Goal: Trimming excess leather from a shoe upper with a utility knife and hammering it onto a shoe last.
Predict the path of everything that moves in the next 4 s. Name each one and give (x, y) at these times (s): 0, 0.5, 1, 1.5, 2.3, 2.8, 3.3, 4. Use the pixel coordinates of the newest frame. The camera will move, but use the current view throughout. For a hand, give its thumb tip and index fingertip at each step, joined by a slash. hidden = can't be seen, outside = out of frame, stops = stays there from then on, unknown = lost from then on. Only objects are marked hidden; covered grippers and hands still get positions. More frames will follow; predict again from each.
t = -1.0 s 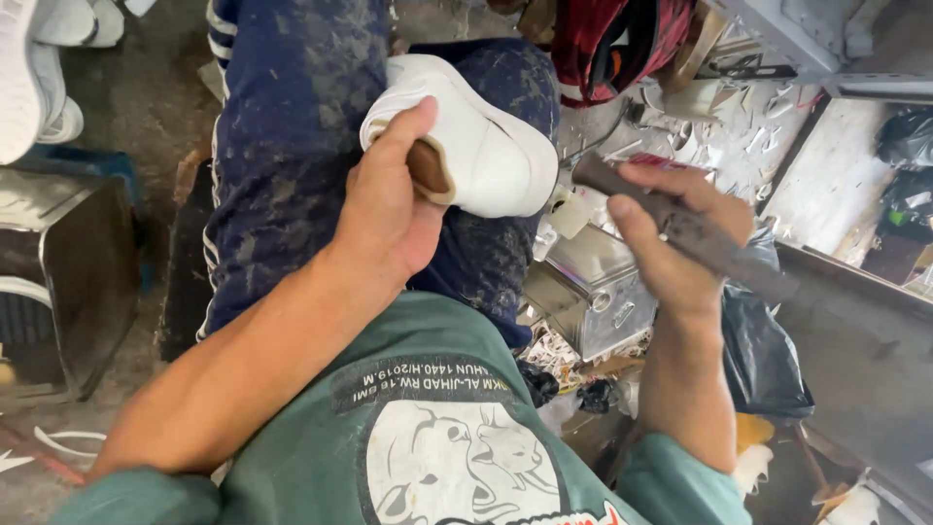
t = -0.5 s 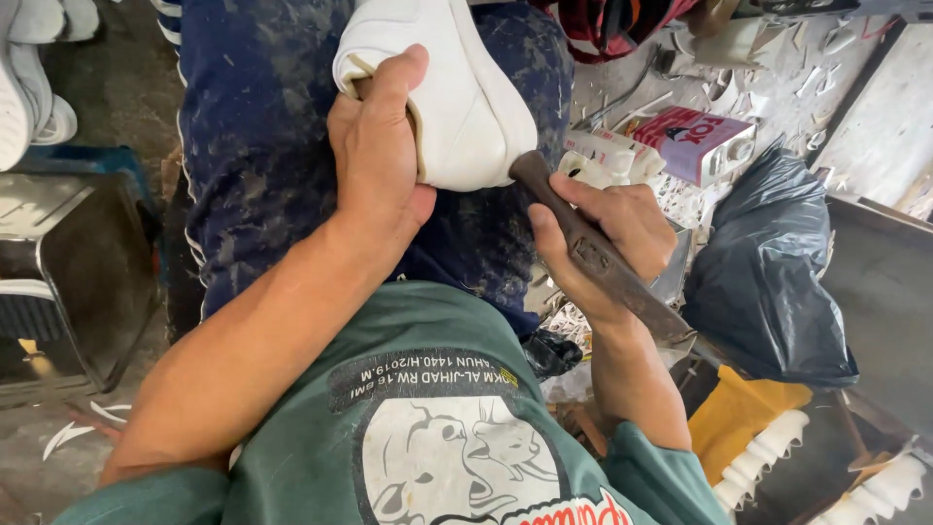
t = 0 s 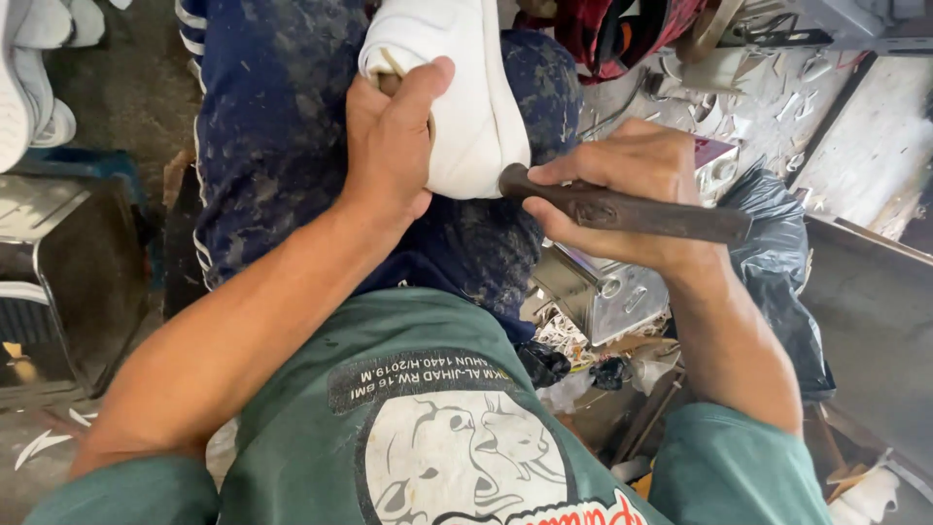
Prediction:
white strap shoe on a last: (449, 90) (445, 95) (445, 92) (443, 89) (446, 123) (450, 104) (441, 151) (436, 151)
dark metal shoemaker's hammer: (624, 210) (588, 238) (580, 247) (568, 226) (581, 270) (568, 241) (632, 259) (568, 246)
left hand: (441, 71)/(418, 107) (441, 82)/(403, 116) (434, 103)/(435, 68) (435, 115)/(432, 79) (436, 165)/(385, 68) (442, 159)/(387, 68) (431, 200)/(374, 100) (427, 197)/(379, 106)
right hand: (524, 202)/(537, 187) (514, 205)/(526, 198) (513, 218)/(530, 195) (497, 198)/(506, 184) (513, 245)/(530, 221) (489, 212)/(500, 198) (541, 235)/(563, 221) (497, 228)/(510, 218)

